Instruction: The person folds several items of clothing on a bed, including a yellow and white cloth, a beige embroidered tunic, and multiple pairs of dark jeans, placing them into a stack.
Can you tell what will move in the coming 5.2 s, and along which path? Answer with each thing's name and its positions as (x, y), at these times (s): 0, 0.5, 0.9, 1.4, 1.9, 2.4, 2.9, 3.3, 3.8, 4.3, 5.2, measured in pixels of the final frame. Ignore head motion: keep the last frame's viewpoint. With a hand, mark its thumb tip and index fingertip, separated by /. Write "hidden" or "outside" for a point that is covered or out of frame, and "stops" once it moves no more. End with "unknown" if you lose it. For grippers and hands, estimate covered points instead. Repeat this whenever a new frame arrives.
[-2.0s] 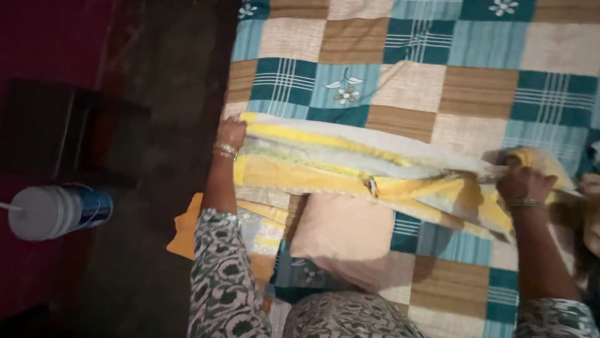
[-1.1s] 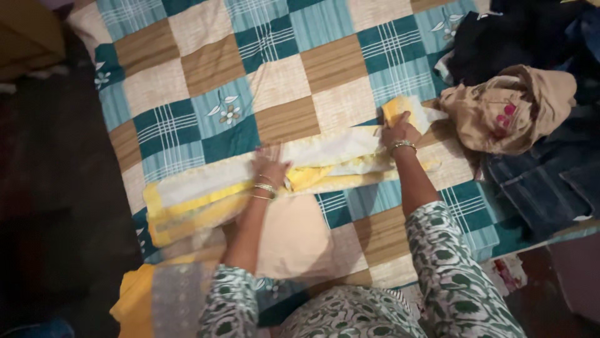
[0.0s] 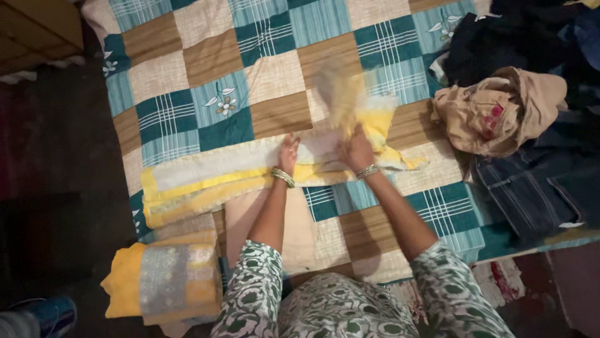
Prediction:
yellow and white garment: (295, 161) (281, 161) (283, 161) (311, 141) (306, 146) (286, 150) (284, 154) (309, 142) (298, 144) stops
left hand: (302, 143)/(290, 131) (274, 153)/(268, 151) (330, 160)/(317, 136) (365, 165)/(346, 131) (347, 166)/(334, 139) (325, 135)/(325, 130) (314, 153)/(306, 142) (338, 160)/(351, 142) (326, 137)/(332, 131) (286, 162)/(271, 154) (263, 149)/(268, 151)
right hand: (341, 148)/(347, 138) (356, 133)/(369, 128) (365, 135)/(391, 128) (416, 94)/(426, 92) (397, 122)/(420, 122) (346, 124)/(347, 126) (355, 132)/(369, 126) (382, 117)/(384, 109) (352, 122)/(359, 106) (327, 143)/(332, 143) (319, 143)/(327, 136)

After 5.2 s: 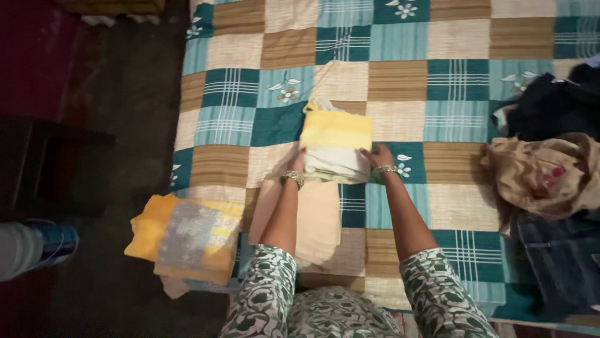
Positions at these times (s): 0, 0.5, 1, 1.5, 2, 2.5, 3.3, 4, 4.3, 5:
yellow and white garment: (337, 144) (320, 144) (200, 167) (209, 226) (200, 228) (195, 237) (238, 203) stops
folded plain peach cloth: (302, 221) (302, 221) (302, 221) (302, 221) (302, 221) (274, 227) (280, 191) (199, 230) (197, 234) (183, 220)
left hand: (305, 138)/(308, 142) (287, 159)/(294, 154) (206, 219)/(224, 189) (185, 240)/(194, 238) (184, 238)/(158, 248) (203, 221)/(183, 214) (262, 195)/(280, 180) (185, 233)/(183, 235) (203, 206)/(172, 212) (209, 196)/(177, 199)
right hand: (358, 147)/(366, 144) (345, 147)/(339, 149) (227, 179)/(221, 177) (239, 231)/(247, 231) (243, 227)/(253, 223) (314, 199)/(331, 198) (301, 180)/(300, 169) (233, 219)/(236, 219) (250, 226)/(242, 217) (376, 202)/(377, 186)

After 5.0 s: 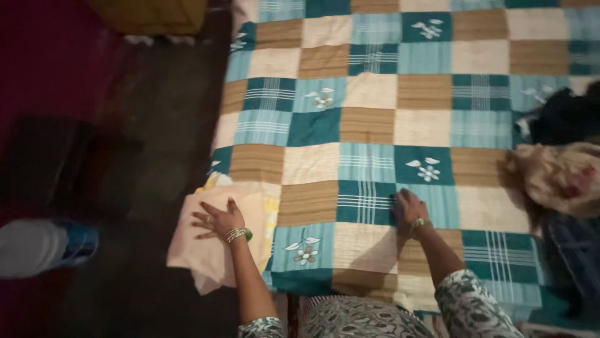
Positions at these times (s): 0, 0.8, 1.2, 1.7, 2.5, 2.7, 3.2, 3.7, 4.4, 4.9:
beige tunic with pink embroidery: (561, 178) (568, 141) (489, 134) (388, 112) (381, 145) (384, 152) (343, 123) (363, 146) (309, 164) (310, 157)
left hand: (232, 198)/(201, 201) (358, 163)/(340, 145) (421, 173)/(409, 138) (328, 100)/(327, 99) (332, 169)/(327, 167) (341, 147)/(347, 144) (260, 52)/(269, 44) (349, 145)/(351, 143) (169, 145)/(179, 155) (168, 154)/(175, 161)
right hand: (392, 205)/(392, 189) (556, 141)/outside (444, 134)/(454, 124) (455, 121)/(456, 125) (356, 177)/(349, 169) (335, 189)/(335, 170) (383, 176)/(377, 168) (351, 153)/(346, 129) (369, 163)/(377, 142) (401, 137)/(399, 128)

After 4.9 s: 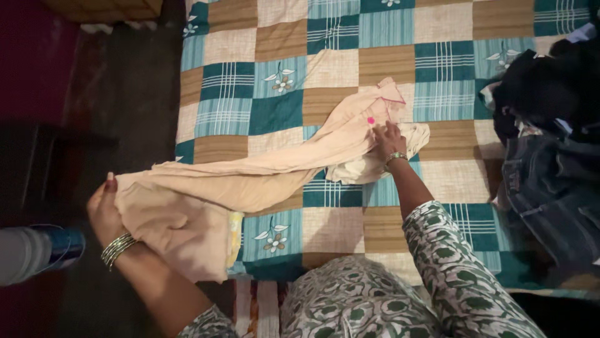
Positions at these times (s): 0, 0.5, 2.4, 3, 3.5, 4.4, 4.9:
beige tunic with pink embroidery: (272, 171) (272, 133) (348, 116) (341, 110) (336, 101) (340, 112) (343, 124)
small cream cloth: (373, 163) (373, 163) (373, 163) (361, 185) (428, 164) hidden hidden
left hand: (118, 183)/(128, 188) (128, 84)/(127, 86) (236, 150)/(235, 142) (217, 135)/(219, 143) (222, 151)/(220, 164) (217, 156)/(213, 169) (198, 190)/(197, 184)
right hand: (375, 136)/(373, 127) (395, 79)/(406, 68) (342, 159)/(348, 155) (359, 171)/(367, 167) (443, 154)/(434, 156) (437, 145)/(429, 148) (482, 166)/(494, 163)

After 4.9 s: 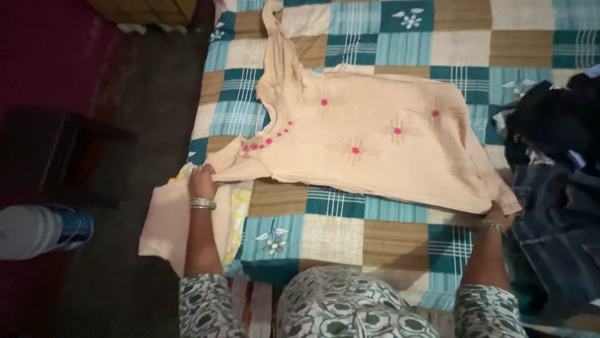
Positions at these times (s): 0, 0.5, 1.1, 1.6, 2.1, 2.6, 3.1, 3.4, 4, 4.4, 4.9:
beige tunic with pink embroidery: (361, 136) (367, 137) (361, 137) (362, 129) (355, 137) (356, 149) (357, 150) (357, 148) (365, 152) (362, 149) (357, 148)
left hand: (213, 181)/(213, 175) (233, 136)/(233, 132) (253, 152)/(249, 161) (228, 127)/(232, 134) (226, 134)/(230, 138) (218, 152)/(210, 153) (289, 172)/(294, 161) (286, 161)/(285, 152) (230, 132)/(214, 137) (231, 119)/(226, 123) (256, 87)/(252, 83)
right hand: (493, 195)/(505, 193) (501, 171)/(506, 173) (487, 188)/(496, 192) (472, 174)/(482, 173) (462, 208)/(465, 210) (468, 241)/(489, 251) (428, 218)/(430, 203) (440, 195)/(443, 199) (344, 186)/(345, 180) (340, 182)/(346, 178) (319, 163)/(323, 167)

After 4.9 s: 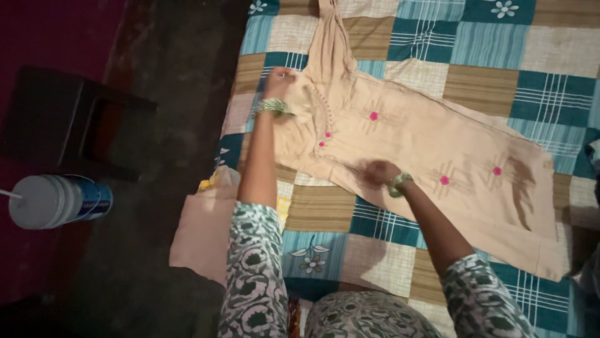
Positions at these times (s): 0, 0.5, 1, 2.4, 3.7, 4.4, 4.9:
beige tunic with pink embroidery: (408, 158) (410, 159) (409, 164) (397, 159) (420, 174) (419, 185) (419, 181)
left hand: (295, 78)/(291, 73) (290, 147)/(286, 146) (270, 147)/(270, 143) (380, 101)/(388, 74) (343, 70)/(336, 70) (305, 70)/(289, 64) (261, 134)/(240, 132)
right hand: (362, 171)/(365, 174) (356, 139)/(364, 132) (388, 185)/(388, 172) (518, 169)/(522, 150) (448, 189)/(484, 169) (444, 207)/(488, 172) (454, 200)/(497, 168)

